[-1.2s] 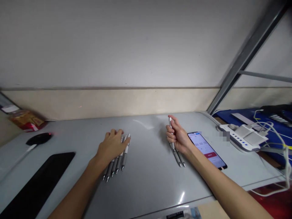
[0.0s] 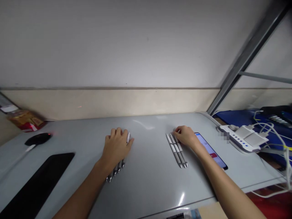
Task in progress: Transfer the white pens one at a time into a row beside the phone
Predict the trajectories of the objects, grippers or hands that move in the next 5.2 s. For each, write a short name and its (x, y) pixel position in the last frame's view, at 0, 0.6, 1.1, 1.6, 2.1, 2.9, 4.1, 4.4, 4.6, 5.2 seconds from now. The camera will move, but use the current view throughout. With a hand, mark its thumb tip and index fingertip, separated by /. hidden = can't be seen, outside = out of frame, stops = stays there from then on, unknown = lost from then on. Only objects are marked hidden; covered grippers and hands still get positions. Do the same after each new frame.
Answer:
white pen with gray grip: (180, 150) (181, 157) stops
white pen with gray grip: (126, 151) (127, 148) (130, 145) (144, 145) (147, 138) (148, 138) (151, 132) (151, 132) (150, 135) (149, 138)
left hand: (132, 138)/(127, 138) (132, 140)/(128, 140) (133, 142)/(129, 145) (149, 144)/(149, 145) (141, 139)/(142, 142) (143, 139)/(142, 143) (140, 137)/(145, 134) (139, 137)/(144, 135) (141, 139)/(145, 138) (144, 141)/(144, 142)
right hand: (175, 133)/(175, 136) (175, 135)/(175, 138) (174, 131)/(175, 133) (154, 145)/(149, 141) (158, 134)/(160, 144) (156, 140)/(156, 133) (165, 134)/(160, 132) (167, 132)/(161, 130) (163, 134)/(157, 133) (159, 136)/(155, 137)

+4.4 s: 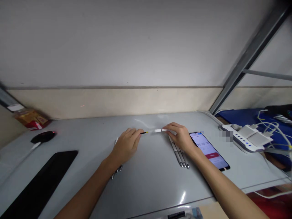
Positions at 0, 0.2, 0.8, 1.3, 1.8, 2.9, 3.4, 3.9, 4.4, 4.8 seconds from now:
white pen with gray grip: (152, 131) (151, 134) (150, 137) (149, 137) (150, 138) (149, 138) (147, 137) (150, 135) (175, 136) (176, 133)
left hand: (140, 136)/(145, 134) (142, 137)/(146, 137) (145, 139)/(145, 141) (145, 140)/(146, 142) (144, 140)/(146, 142) (144, 140)/(146, 142) (142, 140)/(142, 144) (143, 139)/(145, 141) (125, 134)/(125, 131) (129, 137)/(128, 134)
right hand: (168, 131)/(162, 129) (164, 133)/(158, 132) (160, 135)/(156, 136) (161, 135)/(161, 143) (161, 140)/(160, 137) (161, 137)/(159, 140) (158, 143)/(155, 134) (159, 135)/(158, 138) (174, 122)/(171, 117) (176, 120)/(173, 115)

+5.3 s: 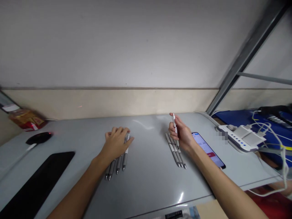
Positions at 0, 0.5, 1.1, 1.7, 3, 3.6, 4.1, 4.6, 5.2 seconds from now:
white pen with gray grip: (176, 131) (181, 143) (181, 150) (185, 162) stops
white pen with gray grip: (125, 153) (125, 153) (125, 153) (133, 146) (150, 136) (148, 136) (148, 139) (150, 132) (148, 136)
left hand: (132, 138)/(129, 134) (130, 138)/(130, 136) (131, 139)/(131, 138) (135, 145)/(138, 140) (139, 139)/(142, 144) (142, 137)/(144, 140) (141, 139)/(141, 143) (139, 137)/(145, 134) (142, 139)/(145, 138)
right hand: (175, 119)/(171, 116) (176, 128)/(176, 131) (177, 134)/(178, 136) (173, 129)/(173, 131) (157, 137)/(156, 130) (158, 137)/(157, 132) (157, 139)/(156, 140) (166, 132)/(161, 129) (160, 137)/(153, 134)

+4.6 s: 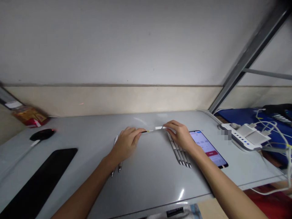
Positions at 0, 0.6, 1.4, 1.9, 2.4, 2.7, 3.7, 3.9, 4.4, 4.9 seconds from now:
white pen with gray grip: (152, 130) (150, 134) (150, 134) (149, 134) (149, 136) (149, 135) (149, 136) (157, 128) (173, 131) (172, 130)
left hand: (141, 134)/(147, 132) (144, 136)/(147, 136) (143, 137)/(146, 137) (144, 137)/(147, 137) (144, 137)/(147, 138) (144, 137)/(146, 138) (142, 136)/(143, 142) (130, 126)/(134, 123) (126, 136)/(125, 134) (127, 133)/(127, 131)
right hand: (168, 129)/(162, 127) (162, 134)/(155, 131) (161, 134)/(161, 139) (161, 134)/(159, 140) (160, 138)/(158, 140) (160, 138)/(159, 140) (158, 135)/(158, 140) (168, 125)/(164, 125) (173, 119)/(171, 113) (173, 119)/(169, 116)

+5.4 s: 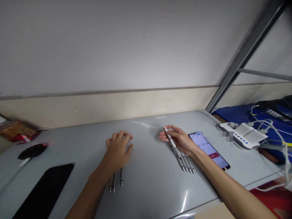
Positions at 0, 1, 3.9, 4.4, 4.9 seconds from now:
white pen with gray grip: (173, 145) (176, 153) (183, 173) stops
left hand: (131, 144)/(132, 141) (122, 139)/(120, 136) unknown
right hand: (167, 131)/(165, 128) (166, 140)/(164, 137) (171, 132)/(169, 133) (170, 135)/(167, 136) (171, 132)/(169, 133)

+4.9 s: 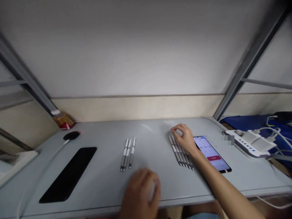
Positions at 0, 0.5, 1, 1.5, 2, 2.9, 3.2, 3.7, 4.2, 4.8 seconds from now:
white pen with gray grip: (132, 152) (136, 149) (156, 139) (156, 139) (155, 139) (156, 139) (155, 138) (156, 138) (157, 135) (155, 140)
left hand: (150, 171)/(154, 174) (139, 151)/(141, 149) (159, 139)/(162, 138) (151, 140)/(151, 141) (150, 140)/(150, 145) (151, 140)/(151, 142) (150, 139)/(151, 142) (151, 141)/(154, 139) (147, 138)/(151, 137) (150, 141)/(152, 143)
right hand: (174, 130)/(172, 132) (173, 131)/(170, 133) (164, 139)/(164, 140) (164, 136)/(166, 146) (164, 140)/(160, 138) (164, 140)/(163, 137) (163, 140)/(162, 136) (167, 137)/(165, 139) (170, 135)/(167, 133) (163, 141)/(161, 138)

